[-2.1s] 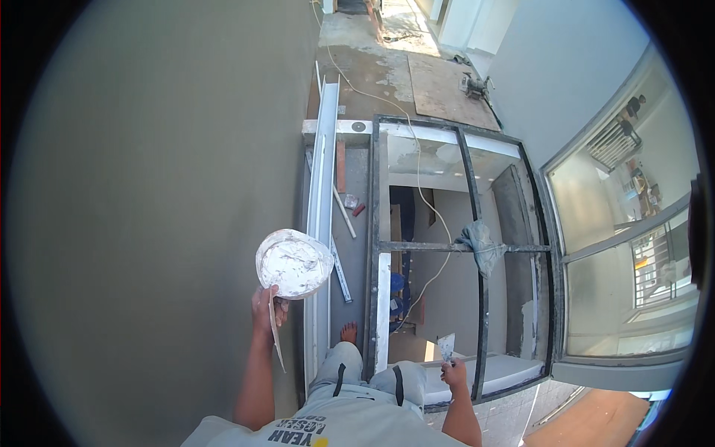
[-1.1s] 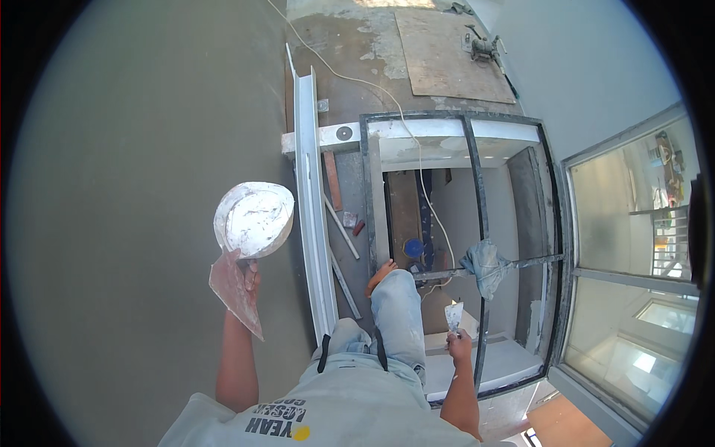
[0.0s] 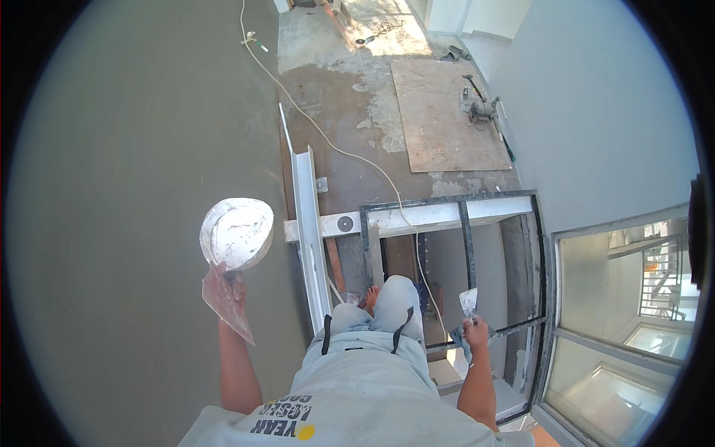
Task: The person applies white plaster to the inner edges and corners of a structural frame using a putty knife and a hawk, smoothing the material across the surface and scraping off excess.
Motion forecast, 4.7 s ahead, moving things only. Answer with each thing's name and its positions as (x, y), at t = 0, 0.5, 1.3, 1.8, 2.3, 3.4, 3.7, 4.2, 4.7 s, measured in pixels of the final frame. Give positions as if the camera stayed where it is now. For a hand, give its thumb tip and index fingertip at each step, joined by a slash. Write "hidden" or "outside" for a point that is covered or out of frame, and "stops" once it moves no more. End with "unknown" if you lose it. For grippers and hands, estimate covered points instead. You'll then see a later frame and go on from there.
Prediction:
bowl of white plaster: (237, 234) (256, 130) (478, 118) (496, 170) (492, 215) (485, 246) (485, 239) (492, 236) (497, 217)
wide red plastic scraper: (227, 302) (212, 187) (432, 90) (474, 128) (480, 183) (474, 208) (473, 194) (478, 189) (482, 182)
small metal putty knife: (469, 304) (452, 295) (424, 298) (362, 305) (383, 341) (378, 283) (383, 295) (385, 252) (376, 242)
left hand: (213, 265)/(223, 262) (224, 149)/(229, 150) (456, 92)/(457, 103) (497, 139)/(493, 150) (497, 194)/(494, 200) (477, 224)/(475, 228) (447, 219)/(450, 219) (415, 209)/(420, 211) (414, 209)/(420, 211)
right hand: (465, 319)/(468, 319) (443, 301)/(446, 303) (409, 301)/(409, 301) (351, 302)/(352, 306) (374, 337)/(376, 340) (370, 278)/(370, 280) (374, 287)/(374, 289) (377, 256)/(378, 257) (369, 250)/(370, 249)

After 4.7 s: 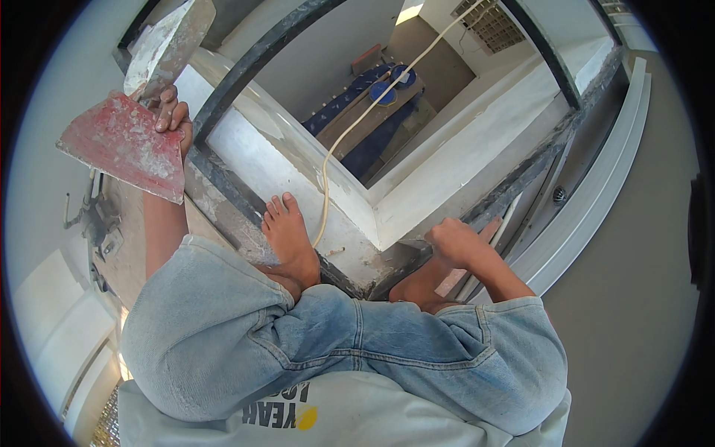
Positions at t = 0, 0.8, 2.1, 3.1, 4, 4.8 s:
bowl of white plaster: (168, 50) hidden (171, 60) (175, 65) (128, 157) (121, 170)
wide red plastic scraper: (126, 146) hidden (137, 160) (141, 168) (132, 256) (133, 275)
small metal putty knife: (411, 245) (440, 239) (500, 146) (498, 176) (543, 120) (564, 108)
right hand: (440, 251)/(434, 247) (476, 233)/(460, 223) (524, 181)/(514, 165) (531, 177)/(523, 160) (571, 130)/(568, 116) (579, 113)/(578, 108)

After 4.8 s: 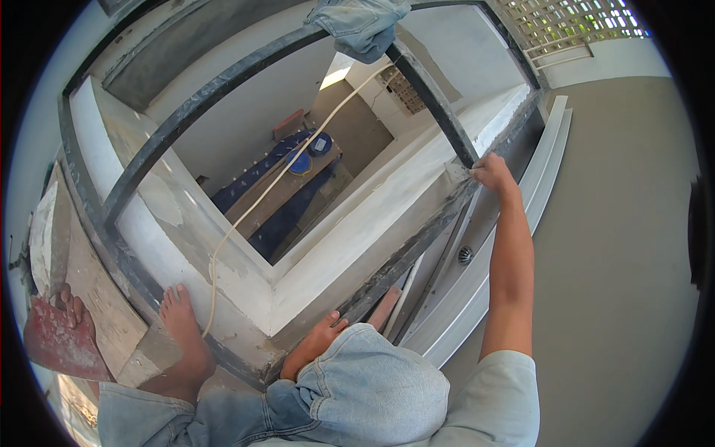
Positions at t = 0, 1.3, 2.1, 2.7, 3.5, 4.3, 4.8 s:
bowl of white plaster: (49, 240) (60, 243) (58, 252) (59, 239) (68, 237) (62, 248) (64, 250)
wide red plastic scraper: (63, 341) (69, 349) (70, 355) (68, 343) (77, 340) (75, 353) (77, 353)
small metal putty knife: (460, 171) (279, 342) (267, 343) (283, 330) (260, 331) (251, 308) (236, 294)
left hand: (244, 307)/(242, 292) (189, 303)/(184, 287) (187, 304)/(181, 288) (183, 305)/(177, 289) (187, 302)/(180, 286) (183, 304)/(174, 285) (182, 304)/(172, 284)
right hand: (477, 174)/(477, 168) (285, 345)/(284, 339) (286, 338)/(286, 336) (303, 327)/(296, 323) (274, 326)/(273, 321) (271, 316)/(266, 303) (261, 308)/(255, 294)

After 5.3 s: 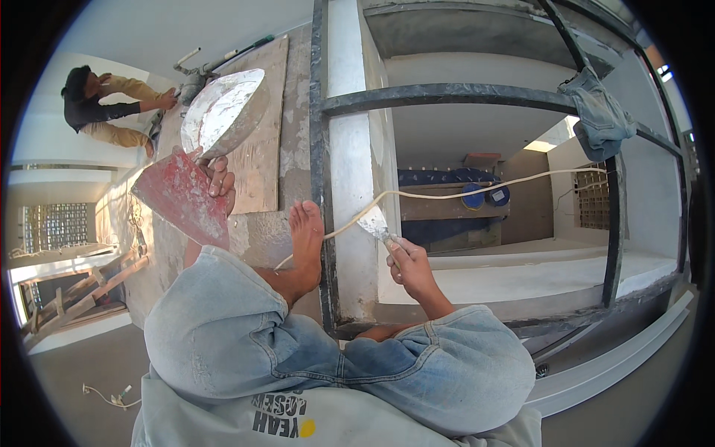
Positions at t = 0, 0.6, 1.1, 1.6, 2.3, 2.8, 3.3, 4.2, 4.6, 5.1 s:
bowl of white plaster: (223, 114) (251, 120) (310, 101) (318, 100) stops
wide red plastic scraper: (184, 196) (222, 183) (282, 137) (299, 141) (301, 115) stops
small metal putty knife: (377, 226) (373, 236) (429, 220) (449, 259) (458, 280) (419, 267) (388, 280) (386, 252) (394, 249) (397, 258)
left hand: (324, 240)/(324, 217) (241, 165)/(247, 157) (291, 121)/(301, 123) (283, 124)/(289, 134) (265, 138)/(264, 139) (323, 149)/(307, 137) (319, 154)/(308, 142) (318, 154)/(307, 144) (323, 153)/(314, 144) (337, 159)/(322, 159)
right hand: (389, 251)/(383, 244) (390, 250)/(387, 248) (437, 240)/(433, 242) (453, 283)/(448, 290) (472, 307)/(475, 295) (422, 280)/(422, 273) (389, 306)/(393, 289) (391, 278)/(389, 268) (402, 273)/(398, 266) (411, 269)/(411, 262)

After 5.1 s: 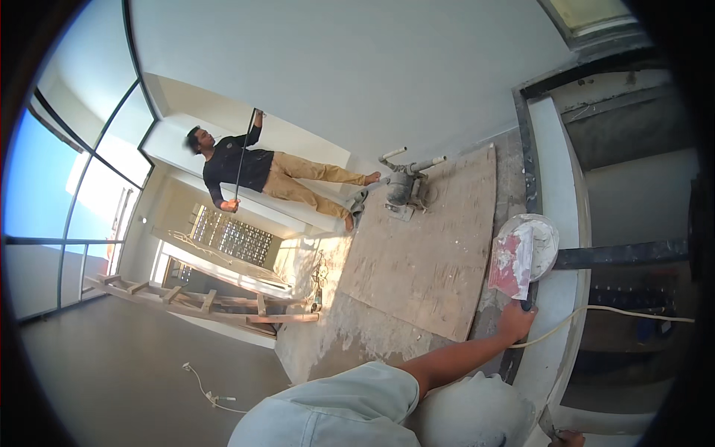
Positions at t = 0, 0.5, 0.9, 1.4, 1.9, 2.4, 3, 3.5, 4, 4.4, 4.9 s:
small metal putty knife: (550, 426) (561, 418) (554, 413) (551, 406) (553, 405) (555, 403) (560, 396) (555, 404) (544, 418) (556, 395) outside
left hand: (536, 308)/(521, 302) (541, 304)/(527, 294) (534, 306)/(514, 285) (525, 303)/(509, 285) (523, 303)/(509, 284) (526, 303)/(508, 284) (524, 302)/(512, 287) (527, 303)/(508, 280) (524, 301)/(505, 282) (526, 303)/(511, 284) (522, 299)/(507, 279)
right hand: (555, 440)/(559, 431) (560, 433)/(562, 430) (554, 435)/(555, 424) (547, 428)/(548, 417) (555, 421)/(556, 411) (553, 421)/(555, 412) (552, 426)/(556, 412) (550, 434)/(554, 419) (544, 442)/(546, 428) (556, 427)/(558, 414) outside

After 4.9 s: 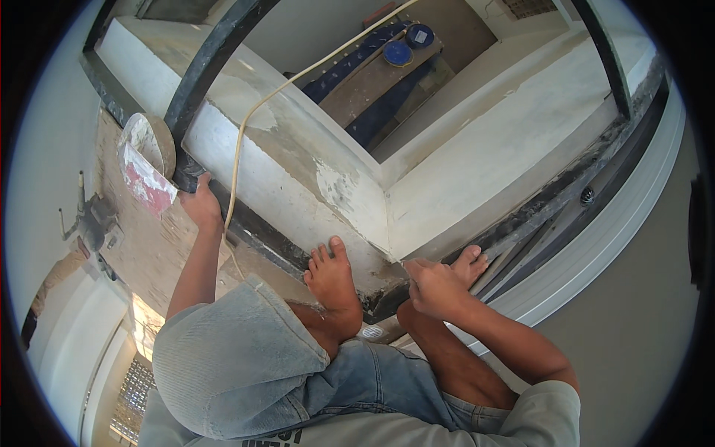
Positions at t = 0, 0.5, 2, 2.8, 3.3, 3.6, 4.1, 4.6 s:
small metal putty knife: (389, 256) (380, 246) (383, 226) (393, 213) (379, 215) (381, 203) (368, 217) (374, 202)
right hand: (419, 286)/(417, 275) (400, 272)/(397, 262) (409, 224)/(403, 218) (418, 232)/(408, 226) (409, 220)/(399, 212) (404, 210)/(394, 204) (392, 221)/(389, 211) (395, 217)/(390, 210)

